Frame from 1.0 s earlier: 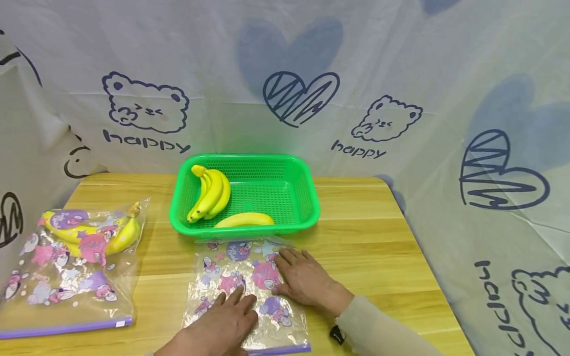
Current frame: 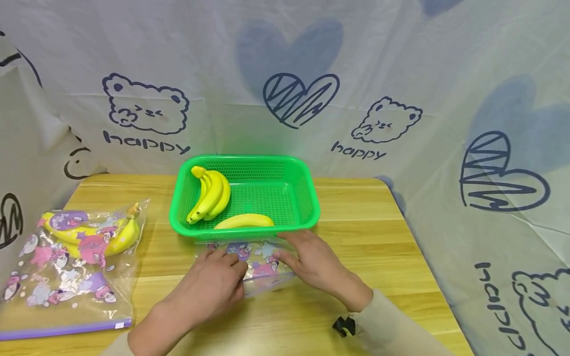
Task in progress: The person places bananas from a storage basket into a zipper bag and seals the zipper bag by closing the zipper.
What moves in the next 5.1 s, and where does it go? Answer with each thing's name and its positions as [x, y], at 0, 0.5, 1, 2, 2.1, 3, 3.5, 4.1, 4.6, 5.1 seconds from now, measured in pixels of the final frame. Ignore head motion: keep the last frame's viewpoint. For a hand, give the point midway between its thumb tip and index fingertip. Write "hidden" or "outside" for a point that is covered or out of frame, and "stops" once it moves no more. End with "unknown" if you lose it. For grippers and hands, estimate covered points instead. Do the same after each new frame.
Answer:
clear patterned zipper bag: [256, 267] [255, 249] [249, 241] [229, 280] [229, 280] [241, 289] [248, 278] stops
left hand: [240, 274] [228, 246] [230, 240] [201, 250] [196, 252] [200, 264] [205, 246] [202, 253] [216, 253] [215, 251]
right hand: [274, 240] [275, 222] [258, 220] [252, 241] [256, 238] [273, 233] [296, 235] [297, 236] [283, 240] [282, 238]

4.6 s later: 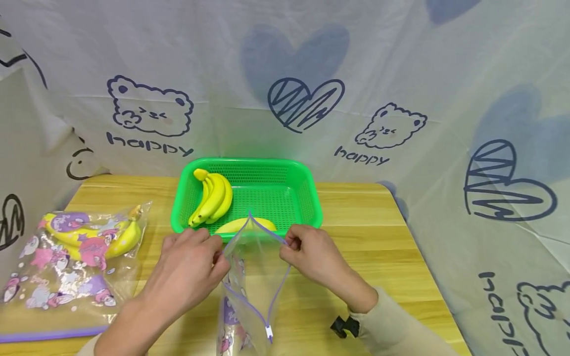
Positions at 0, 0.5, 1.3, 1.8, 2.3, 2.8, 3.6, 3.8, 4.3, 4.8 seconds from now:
clear patterned zipper bag: [250, 287] [249, 286] [245, 285] [244, 284] [239, 283] stops
bunch of yellow bananas: [214, 197] [214, 197] [214, 197] [214, 197] [214, 197] [210, 195] [227, 191] [228, 192] [247, 195] [268, 194]
right hand: [286, 245] [285, 243] [274, 237] [268, 213] [236, 202] [209, 203] [235, 198] [238, 195] [264, 191] [280, 196]

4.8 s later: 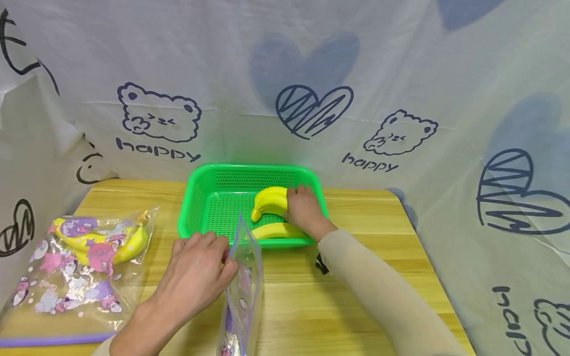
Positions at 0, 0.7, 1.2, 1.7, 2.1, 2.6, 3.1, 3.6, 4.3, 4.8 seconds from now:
clear patterned zipper bag: [242, 292] [243, 293] [245, 294] [247, 297] [255, 301] [247, 313] [257, 330] [263, 320] [264, 330] [242, 268]
bunch of yellow bananas: [274, 201] [267, 205] [274, 201] [297, 197] [300, 209] [303, 278] [296, 280] [308, 292] [307, 306] [295, 272]
left hand: [227, 259] [230, 261] [232, 260] [236, 260] [244, 260] [248, 255] [267, 266] [258, 270] [270, 272] [277, 288]
right hand: [286, 202] [271, 200] [278, 199] [298, 189] [306, 193] [301, 248] [299, 242] [304, 259] [291, 271] [293, 248]

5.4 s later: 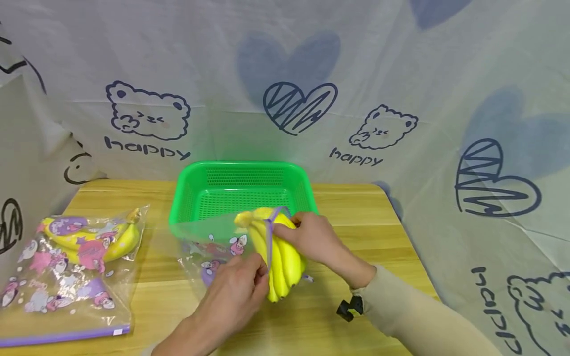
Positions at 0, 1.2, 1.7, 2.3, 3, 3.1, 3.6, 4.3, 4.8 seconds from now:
clear patterned zipper bag: [228, 249] [243, 297] [238, 295] [231, 289] [241, 277] [246, 274] [259, 267] [253, 267] [255, 262]
bunch of yellow bananas: [276, 250] [262, 289] [257, 287] [249, 292] [255, 273] [258, 272] [256, 277] [257, 270] [256, 262]
left hand: [264, 273] [241, 266] [235, 274] [229, 274] [216, 263] [212, 262] [212, 261] [201, 242] [210, 240]
right hand: [283, 230] [259, 256] [253, 261] [279, 274] [290, 244] [295, 241] [303, 232] [304, 222] [283, 201]

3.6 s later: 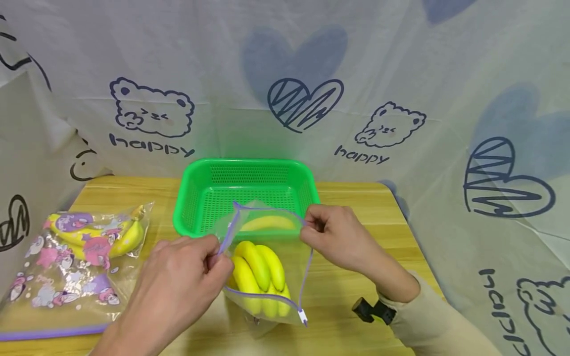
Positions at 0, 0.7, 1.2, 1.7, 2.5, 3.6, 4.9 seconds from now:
bunch of yellow bananas: [259, 277] [261, 270] [260, 261] [260, 261] [262, 259] [263, 259] [269, 261]
single yellow banana: [268, 222] [268, 222] [268, 222] [268, 222] [262, 223] [288, 186] [264, 223]
left hand: [215, 260] [204, 240] [213, 239] [218, 240] [221, 241] [220, 242] [234, 243]
right hand: [308, 231] [308, 221] [287, 200] [277, 200] [268, 217] [300, 192] [284, 232]

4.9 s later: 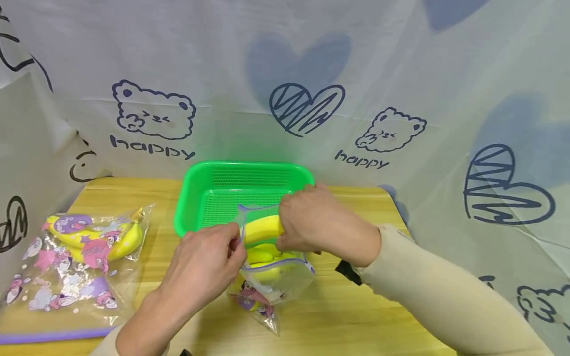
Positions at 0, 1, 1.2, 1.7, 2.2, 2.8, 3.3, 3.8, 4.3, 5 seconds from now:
clear patterned zipper bag: [270, 277] [266, 278] [265, 279] [260, 282] [257, 279] [251, 288] [255, 285] [239, 286] [260, 254] [264, 244]
bunch of yellow bananas: [270, 265] [266, 268] [264, 271] [265, 278] [258, 279] [249, 315] [253, 310] [243, 308] [250, 275] [254, 260]
single yellow banana: [266, 227] [255, 235] [255, 239] [256, 248] [253, 253] [261, 281] [271, 280] [261, 279] [283, 267] [286, 256]
left hand: [235, 247] [238, 249] [232, 246] [227, 246] [219, 244] [232, 240] [234, 232] [226, 234] [213, 222] [203, 225]
right hand: [285, 236] [262, 238] [264, 240] [273, 244] [292, 231] [279, 267] [267, 210] [282, 223] [320, 208] [324, 204]

